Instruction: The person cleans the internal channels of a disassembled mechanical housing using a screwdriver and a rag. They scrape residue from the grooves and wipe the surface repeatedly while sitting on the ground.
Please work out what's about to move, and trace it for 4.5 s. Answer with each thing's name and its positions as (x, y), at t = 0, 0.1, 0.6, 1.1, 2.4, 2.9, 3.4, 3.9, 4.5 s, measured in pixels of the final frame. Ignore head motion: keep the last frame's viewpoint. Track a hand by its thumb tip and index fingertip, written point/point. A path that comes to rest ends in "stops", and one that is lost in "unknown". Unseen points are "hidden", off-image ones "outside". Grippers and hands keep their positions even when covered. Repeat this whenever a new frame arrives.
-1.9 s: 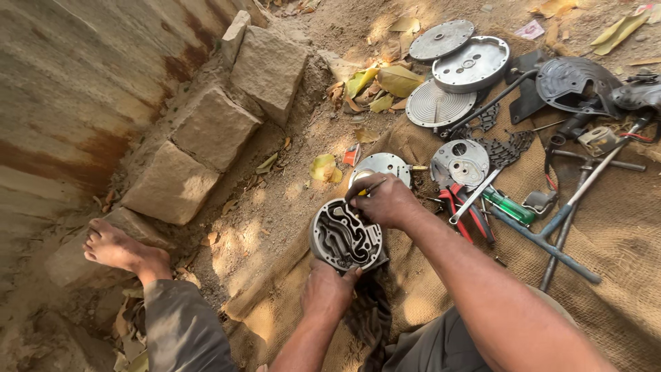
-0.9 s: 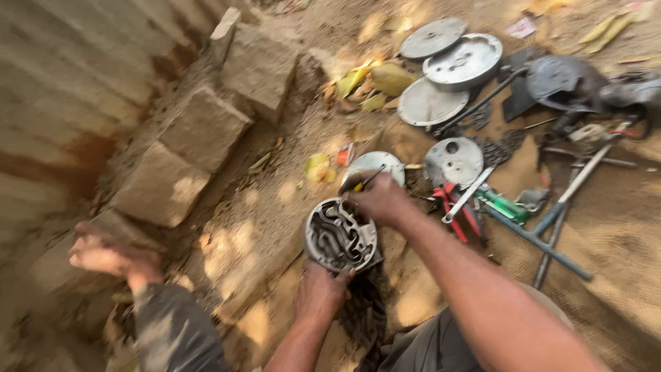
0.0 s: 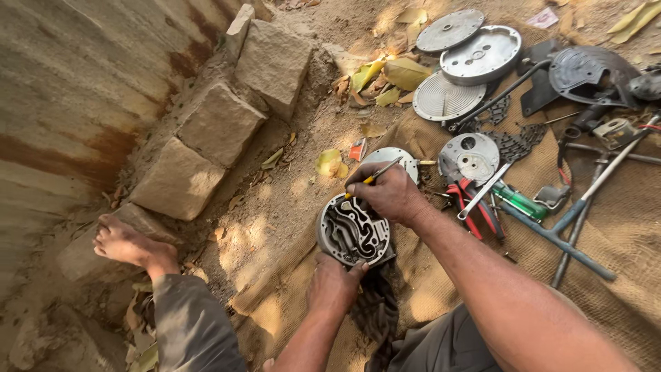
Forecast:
yellow-handled screwdriver: (369, 180) (363, 188) (359, 195) (362, 196) (361, 198) (356, 207) (359, 186) (371, 173) (382, 172)
left hand: (367, 266)/(324, 263) (368, 266)/(325, 260) (370, 264)/(330, 259) (367, 264)/(326, 258) (369, 266)/(329, 259) (369, 263)/(330, 262) (368, 261)/(340, 252) (368, 266)/(327, 264) (371, 270)/(353, 275)
right hand: (352, 190)/(352, 191) (348, 201)/(347, 197) (346, 208)/(341, 201) (350, 209)/(345, 206) (345, 212)/(340, 207) (340, 216)/(339, 210) (360, 177)/(358, 184) (373, 165)/(364, 172) (384, 166)/(377, 169)

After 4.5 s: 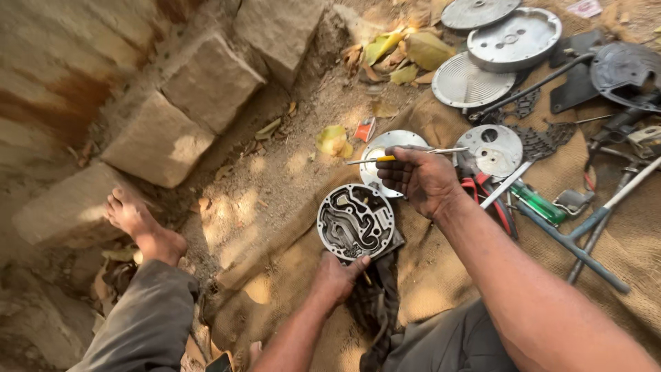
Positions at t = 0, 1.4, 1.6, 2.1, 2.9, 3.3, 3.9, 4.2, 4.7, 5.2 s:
yellow-handled screwdriver: (395, 157) (395, 165) (395, 167) (382, 171) (411, 151) (417, 153) (390, 177) (394, 172) (388, 178) (390, 164)
dark cloth rag: (374, 304) (329, 285) (283, 207) (350, 190) (320, 218) (328, 251) (328, 254) stops
left hand: (371, 261)/(349, 263) (313, 271)/(329, 272) (264, 196)/(273, 190) (344, 177)/(345, 176) (298, 208)/(314, 210) (334, 240)/(331, 254) (371, 265)/(334, 254) (373, 267)/(336, 253) (377, 270)/(336, 251) (378, 271)/(338, 252)
right hand: (398, 151)/(388, 153) (399, 157)/(388, 162) (398, 156)/(387, 161) (382, 167)/(374, 167) (418, 144)/(408, 147) (416, 144)/(404, 149) (375, 186)/(372, 181) (375, 180)/(376, 173) (372, 186)/(370, 182) (375, 162)/(364, 158)

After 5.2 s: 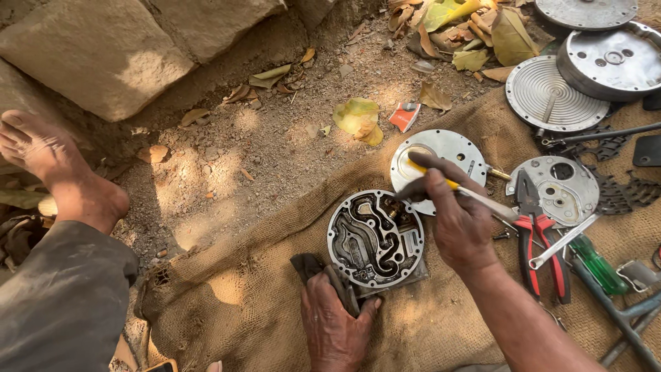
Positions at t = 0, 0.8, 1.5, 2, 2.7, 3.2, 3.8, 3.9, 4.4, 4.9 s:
yellow-handled screwdriver: (454, 186) (416, 210) (417, 207) (381, 204) (401, 189) (420, 180) (400, 202) (404, 202) (398, 213) (406, 206)
right hand: (433, 176)/(415, 164) (386, 201)/(388, 198) (385, 203)/(387, 195) (366, 212)/(366, 197) (376, 196)/(379, 191) (389, 186)/(386, 181) (379, 214)/(376, 212) (381, 214)/(379, 211) (385, 223)/(376, 217) (386, 219)/(377, 212)

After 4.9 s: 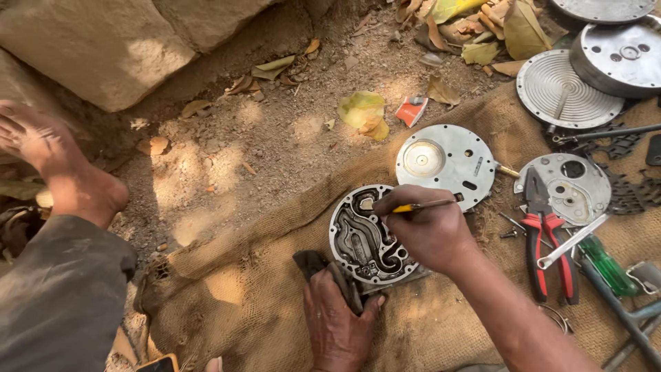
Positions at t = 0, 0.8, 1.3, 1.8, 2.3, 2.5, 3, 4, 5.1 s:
yellow-handled screwdriver: (411, 207) (434, 199) (458, 175) (431, 199) (454, 201) (457, 209) (460, 211) (399, 273) (408, 272)
right hand: (390, 219)/(382, 212) (402, 220)/(398, 215) (422, 190)/(426, 189) (397, 212)/(397, 206) (415, 211)/(416, 211) (421, 217)/(422, 210) (418, 213)/(424, 206) (386, 259)/(385, 256) (393, 255)/(391, 248)

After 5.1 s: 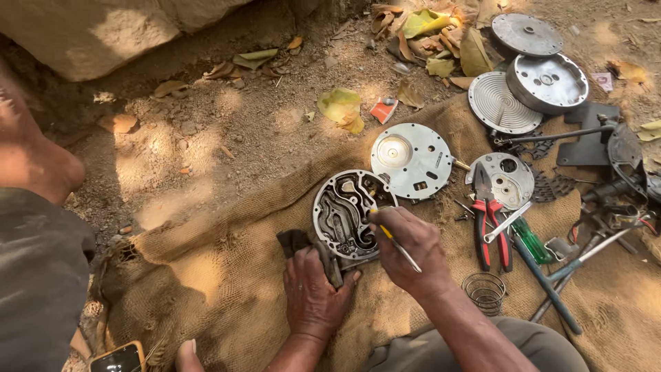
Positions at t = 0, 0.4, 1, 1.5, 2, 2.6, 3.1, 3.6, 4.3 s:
yellow-handled screwdriver: (390, 237) (404, 234) (401, 232) (392, 225) (406, 233) (413, 230) (402, 227) (400, 221) (410, 219)
right hand: (378, 224)/(376, 217) (379, 220)/(379, 216) (381, 219)/(383, 213) (380, 219)/(379, 216) (384, 219)/(386, 212) (388, 216)/(389, 208) (380, 217)/(381, 209) (379, 209)/(384, 207) (386, 216)/(387, 209)

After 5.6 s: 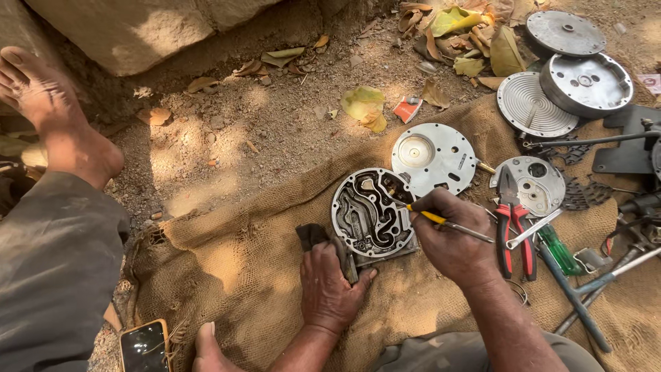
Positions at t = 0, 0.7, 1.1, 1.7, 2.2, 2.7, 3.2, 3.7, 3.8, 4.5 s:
yellow-handled screwdriver: (440, 220) (419, 234) (415, 232) (416, 225) (432, 224) (415, 226) (409, 222) (428, 221) (417, 218) (418, 221)
right hand: (414, 212)/(416, 212) (403, 224)/(405, 224) (400, 223)/(400, 218) (401, 220)/(403, 215) (401, 212)/(400, 205) (395, 213)/(397, 207) (394, 214)/(396, 210) (401, 210)/(404, 206) (397, 210)/(400, 206) (401, 214)/(402, 206)

